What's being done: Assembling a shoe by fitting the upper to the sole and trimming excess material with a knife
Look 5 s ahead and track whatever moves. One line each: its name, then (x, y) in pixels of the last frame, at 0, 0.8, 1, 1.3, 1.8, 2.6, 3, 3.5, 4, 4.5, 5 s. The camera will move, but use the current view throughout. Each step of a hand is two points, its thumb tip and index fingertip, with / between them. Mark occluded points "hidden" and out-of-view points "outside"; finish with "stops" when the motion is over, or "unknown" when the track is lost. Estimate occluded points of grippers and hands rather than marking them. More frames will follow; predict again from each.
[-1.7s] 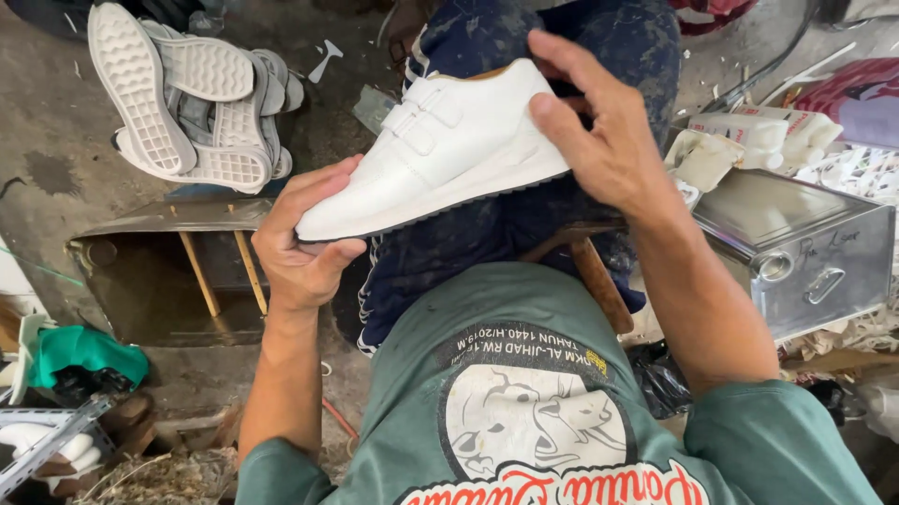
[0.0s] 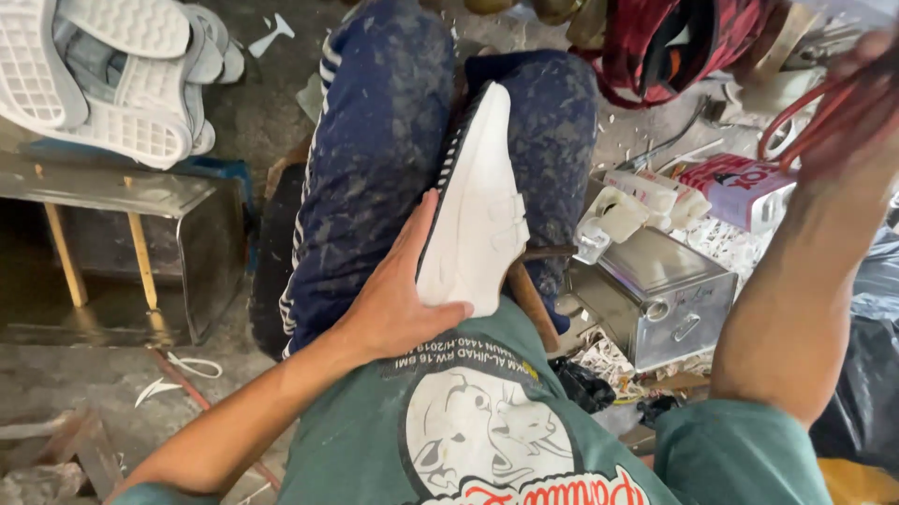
white strap sneaker: (475, 208) (470, 215) (469, 214) (468, 210) (465, 210) (462, 202) (456, 203) (449, 199) (454, 197) (461, 202) (452, 204)
red-handled scissors: (829, 105) (536, 365) (533, 367) (519, 354) (503, 335) (503, 345) (480, 323) (497, 316) (575, 319) (552, 268) (544, 247)
left hand: (468, 309)/(428, 193) (472, 323)/(422, 211) (469, 320)/(421, 211) (466, 314)/(418, 208) (459, 312)/(416, 205) (455, 302)/(410, 201) (448, 302)/(406, 199) (446, 300)/(398, 191) (452, 308)/(403, 196) (464, 314)/(413, 197) (455, 275)/(415, 190)
right hand: (873, 87)/(857, 68) (497, 352)/(486, 322) (503, 350)/(482, 318) (484, 340)/(473, 310) (466, 327)/(460, 296) (470, 324)/(457, 294) (438, 310)/(437, 280) (448, 308)/(446, 282) (528, 312)/(529, 280) (509, 252)/(503, 225) (503, 230)/(502, 201)

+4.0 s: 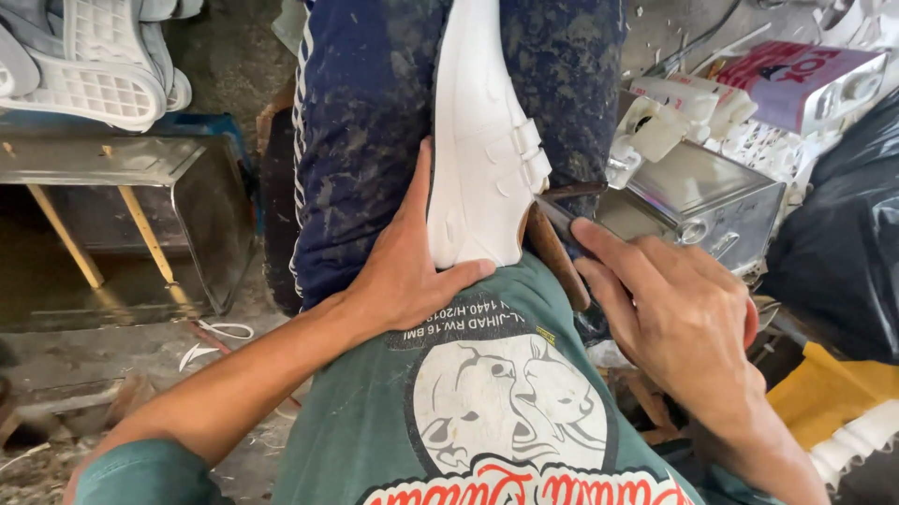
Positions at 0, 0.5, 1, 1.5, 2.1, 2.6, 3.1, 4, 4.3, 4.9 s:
red-handled scissors: (639, 269) (610, 210) (606, 189) (620, 184) (616, 175) (604, 138) (703, 169) (590, 283) (581, 286) (575, 297)
left hand: (490, 266)/(422, 142) (503, 270)/(434, 143) (492, 230)/(436, 134) (539, 159)/(465, 24) (536, 153)/(458, 23) (531, 157)/(457, 23) (520, 159)/(456, 35) (507, 254)/(427, 141) (498, 250)/(426, 141) (495, 244)/(421, 142)
right hand: (582, 265)/(581, 229) (553, 197)/(545, 166) (547, 173)/(545, 137) (562, 171)/(556, 135) (572, 147)/(530, 121) (546, 123)/(527, 109) (625, 146)/(631, 113) (540, 279)/(537, 247) (522, 282)/(519, 250) (539, 281)/(495, 246)

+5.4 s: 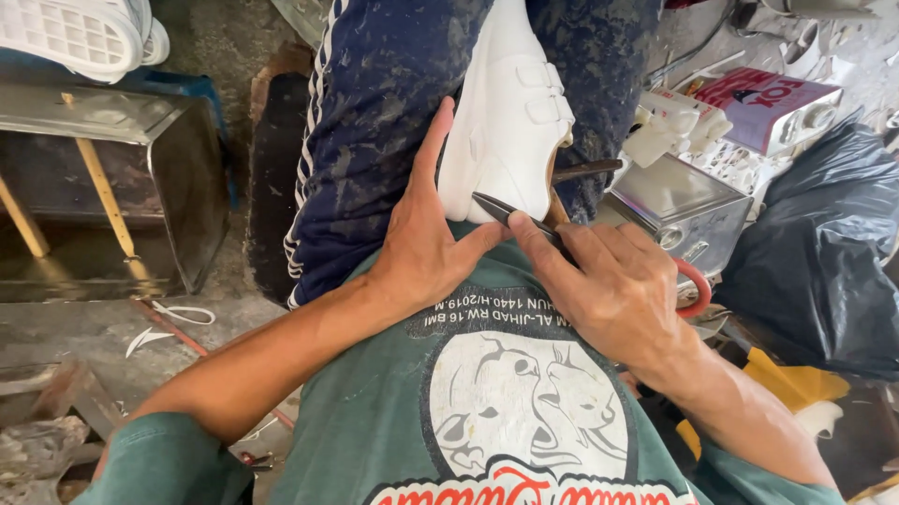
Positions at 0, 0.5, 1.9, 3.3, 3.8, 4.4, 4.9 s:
white strap sneaker: (503, 115) (525, 140) (688, 405) outside outside (576, 79) outside
red-handled scissors: (583, 255) (748, 212) outside stops
left hand: (511, 226)/(445, 110) (522, 256)/(469, 137) (697, 294)/(761, 178) outside outside outside outside
right hand: (532, 239)/(521, 220) (739, 187)/(776, 148) outside outside outside outside outside

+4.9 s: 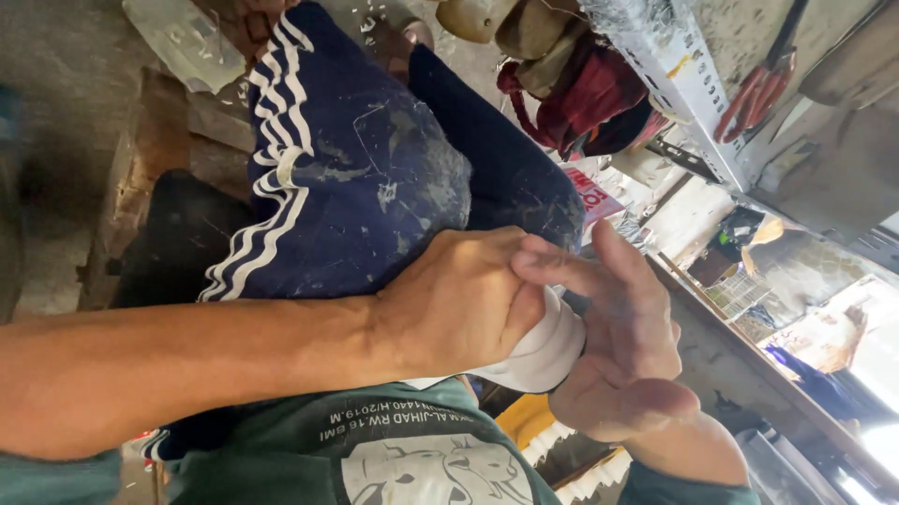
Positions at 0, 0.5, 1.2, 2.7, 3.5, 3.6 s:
white strap sneaker: (527, 351) (456, 356) (503, 300) (485, 248) (478, 221) (476, 211)
wooden-handled cobbler's hammer: (463, 445) (463, 445) (452, 351) (578, 433) (582, 407) (580, 407)
left hand: (535, 277)/(546, 278) (480, 375)/(508, 282) (507, 327)/(455, 227) (507, 279)/(424, 185) (498, 266)/(413, 176) (496, 262)/(409, 173)
right hand: (695, 409)/(618, 232) (583, 388)/(551, 287) (444, 369)/(473, 344) (524, 390)/(536, 369) (533, 363)/(545, 342) (532, 361)/(541, 349)

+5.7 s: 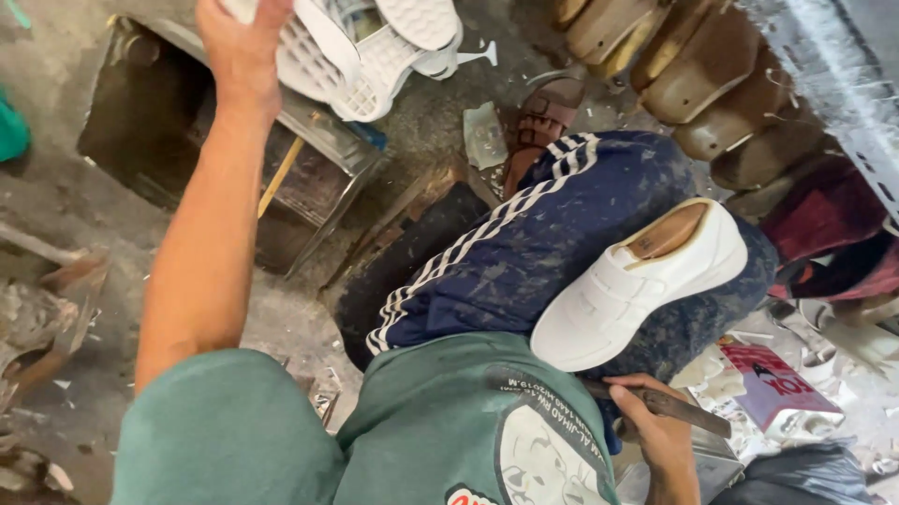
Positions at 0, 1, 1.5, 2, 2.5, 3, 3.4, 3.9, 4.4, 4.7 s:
white strap sneaker: (639, 285) (639, 285) (674, 284) (617, 296) (622, 296) (629, 290) (626, 289) (620, 296) (658, 297) (629, 292)
wooden-handled cobbler's hammer: (660, 403) (649, 400) (665, 447) (703, 504) (689, 486) (720, 460) (739, 408) (742, 392) (837, 413) (774, 504)
white sole with black tread: (288, 25) (231, 143) (322, 192) stops
left hand: (254, 9)/outside (257, 136)/(197, 142) (676, 347)/(678, 256) (657, 332)/(622, 242) (656, 327)/(623, 240) (651, 317)/(623, 231) (648, 314)/(619, 230) (645, 309)/(618, 229) (686, 332)/(667, 241) (678, 282)/(679, 237)
right hand: (612, 382)/(604, 384) (600, 384)/(595, 383) (630, 414)/(632, 397) (661, 456)/(670, 436) (648, 427)/(664, 419) (657, 412)/(669, 398) (658, 376)/(668, 369) (676, 347)/(687, 338) (793, 434)/(767, 416) outside/(769, 459)

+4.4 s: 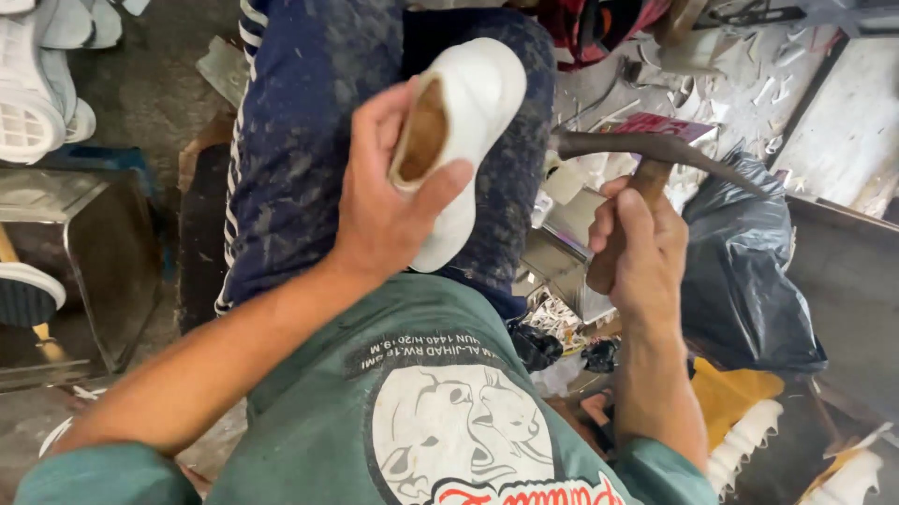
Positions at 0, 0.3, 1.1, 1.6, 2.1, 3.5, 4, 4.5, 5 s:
white strap sneaker: (461, 147) (432, 155) (435, 181) (444, 186) (438, 175) (433, 173) (437, 171) stops
wooden-handled cobbler's hammer: (653, 151) (642, 272) (564, 259) (538, 230) (535, 195) (514, 222) (530, 213) (551, 164) (535, 209)
left hand: (466, 173)/(398, 87) (417, 126)/(407, 73) (413, 92)/(410, 84) (398, 83)/(406, 73) (391, 83)/(400, 80) (398, 93)/(395, 71) (404, 100)/(403, 84) (411, 102)/(398, 91) (411, 98)/(403, 88)
right hand: (629, 198)/(607, 195) (659, 279)/(625, 233) (517, 263)/(519, 205) (477, 214)/(478, 190) (463, 195)/(455, 177) (456, 202)/(459, 173) (471, 201)/(477, 165) (474, 168)/(471, 147) (479, 181)/(494, 146)

